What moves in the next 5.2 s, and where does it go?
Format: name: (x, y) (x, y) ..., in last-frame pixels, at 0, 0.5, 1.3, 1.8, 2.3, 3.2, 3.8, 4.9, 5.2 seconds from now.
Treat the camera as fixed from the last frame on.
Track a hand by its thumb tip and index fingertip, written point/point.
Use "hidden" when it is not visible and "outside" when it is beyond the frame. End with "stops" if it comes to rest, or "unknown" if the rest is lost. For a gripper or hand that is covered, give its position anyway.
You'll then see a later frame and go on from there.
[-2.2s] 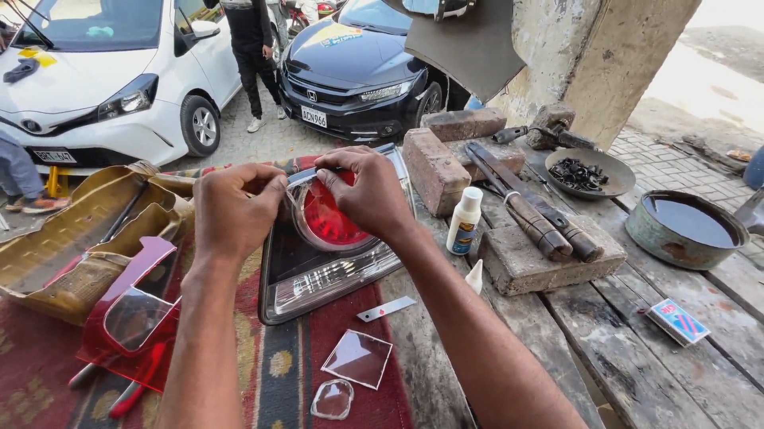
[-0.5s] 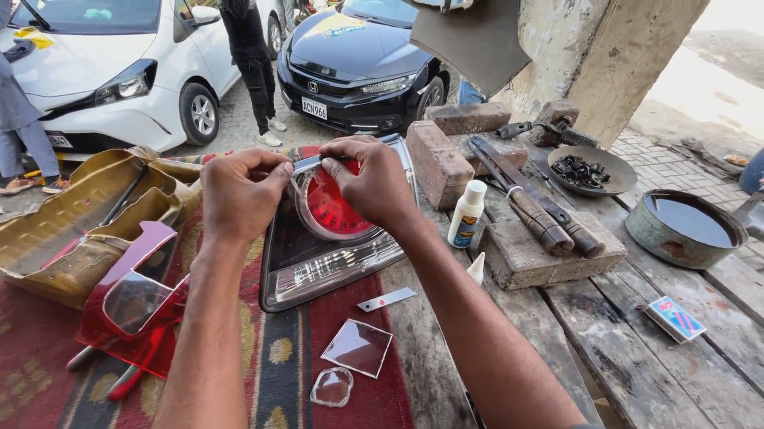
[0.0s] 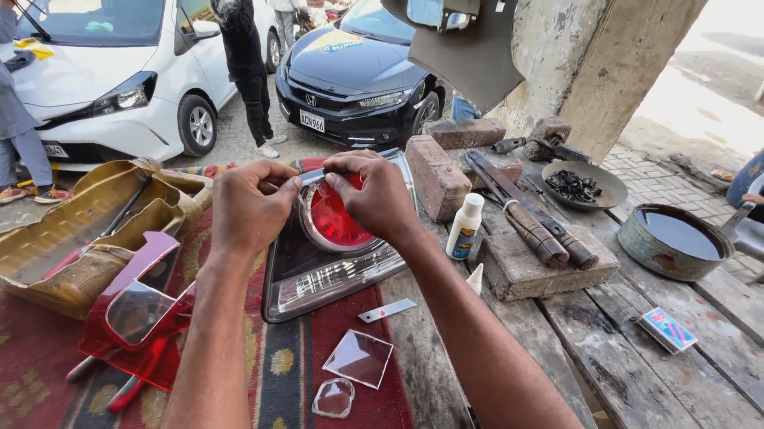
flat dark metal blade: (518, 195) (518, 195) (491, 170) (351, 199) (350, 213) (346, 216) (346, 217) (349, 220) (351, 221)
left hand: (294, 180)/(299, 171) (296, 183)/(302, 176) (289, 182)/(301, 170) (293, 180)/(304, 170) (294, 181)/(304, 171) (309, 191)/(303, 172) stops
right hand: (329, 176)/(322, 166) (501, 137)/(504, 149) (471, 126)/(478, 119) (388, 239)/(381, 230) (386, 251)/(381, 247) (379, 261)/(375, 257) (382, 261)/(376, 253) (382, 263)/(379, 258) (385, 267)/(379, 260)

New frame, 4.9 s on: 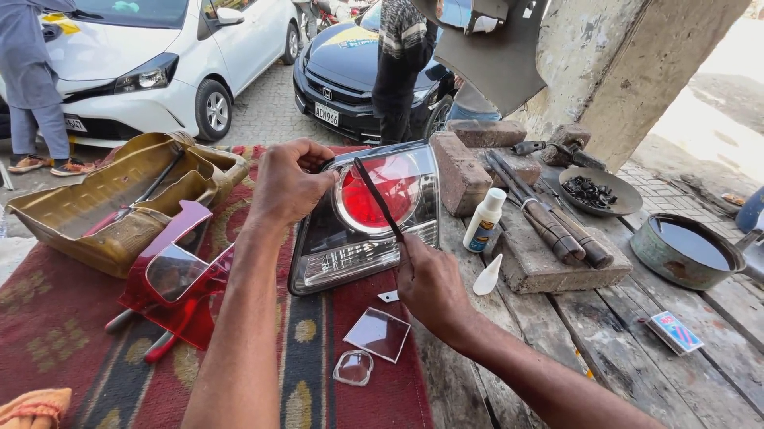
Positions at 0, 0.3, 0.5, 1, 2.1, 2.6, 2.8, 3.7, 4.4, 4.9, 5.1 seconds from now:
flat dark metal blade: (380, 201) (381, 203) (381, 202) (379, 199) (385, 206) (386, 207) (385, 205) (387, 206) (515, 159) (526, 185) (524, 188)
right hand: (402, 248)/(399, 243) (405, 252)/(399, 245) (403, 249)/(400, 246) (399, 247)/(397, 249) (411, 251)/(406, 256) (413, 250)/(408, 255) (411, 250)/(406, 254) (412, 253)/(408, 257) (507, 144)/(507, 145) (515, 177)/(530, 182) (515, 181)/(531, 185)

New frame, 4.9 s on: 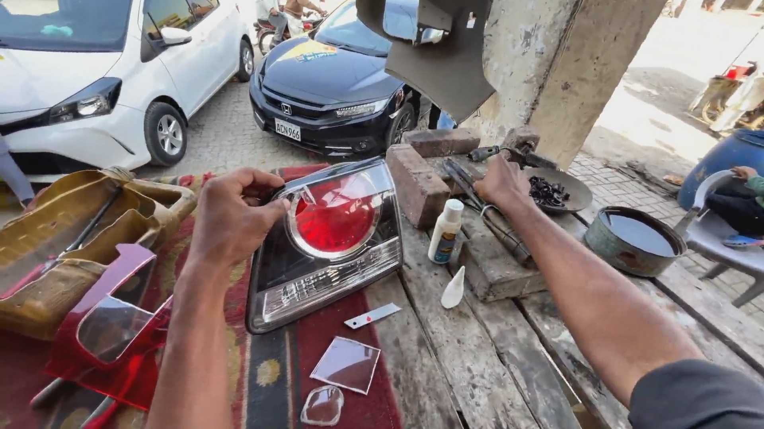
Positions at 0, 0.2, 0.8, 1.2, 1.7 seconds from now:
right hand: (473, 183)/(487, 187) (473, 187)/(489, 190) (355, 161)/(353, 152) (324, 188)/(322, 176) (321, 191)/(323, 172)

